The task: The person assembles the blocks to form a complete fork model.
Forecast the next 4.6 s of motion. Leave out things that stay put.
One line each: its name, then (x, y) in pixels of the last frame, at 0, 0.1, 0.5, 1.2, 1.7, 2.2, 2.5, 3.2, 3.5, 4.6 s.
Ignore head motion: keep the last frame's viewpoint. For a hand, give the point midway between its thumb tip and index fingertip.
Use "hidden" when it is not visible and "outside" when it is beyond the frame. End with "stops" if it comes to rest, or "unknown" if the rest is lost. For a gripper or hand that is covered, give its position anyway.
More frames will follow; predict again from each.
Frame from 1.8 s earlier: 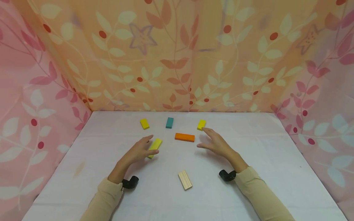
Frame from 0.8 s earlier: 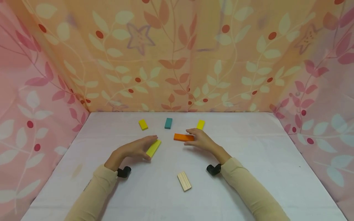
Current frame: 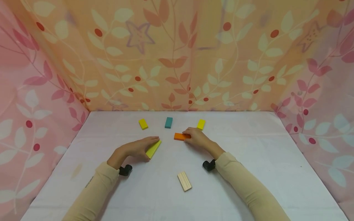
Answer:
long light-yellow block: (153, 149) (153, 149) (153, 149) (154, 149) (155, 146) (158, 144) (162, 145) (173, 148) (177, 150) (186, 155)
left hand: (154, 150) (154, 150) (154, 151) (155, 150) (155, 148) (159, 146) (163, 147) (174, 149) (179, 152) (188, 157)

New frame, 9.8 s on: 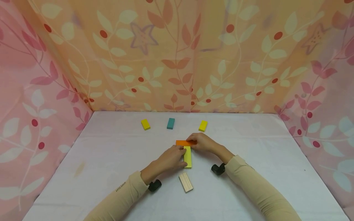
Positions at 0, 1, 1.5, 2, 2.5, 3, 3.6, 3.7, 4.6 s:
right hand: (188, 145) (189, 145) (195, 146) (197, 153) (190, 166) (185, 178) (185, 185) stops

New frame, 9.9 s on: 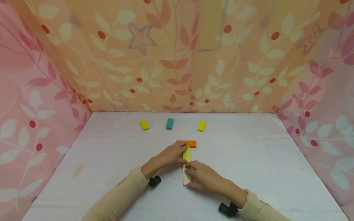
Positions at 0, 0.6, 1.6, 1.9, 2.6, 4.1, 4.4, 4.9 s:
right hand: (185, 181) (187, 179) (193, 163) (195, 158) (198, 142) (200, 125) stops

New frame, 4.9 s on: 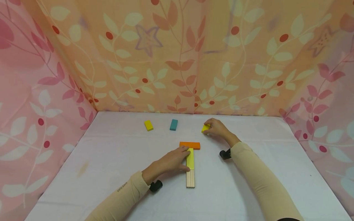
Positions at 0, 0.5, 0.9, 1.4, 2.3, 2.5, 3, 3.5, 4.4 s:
short yellow block: (206, 128) (205, 128) (205, 128) (204, 128) (200, 130) (199, 131) (198, 134) stops
right hand: (204, 129) (203, 129) (202, 129) (202, 129) (197, 131) (196, 132) (195, 136) stops

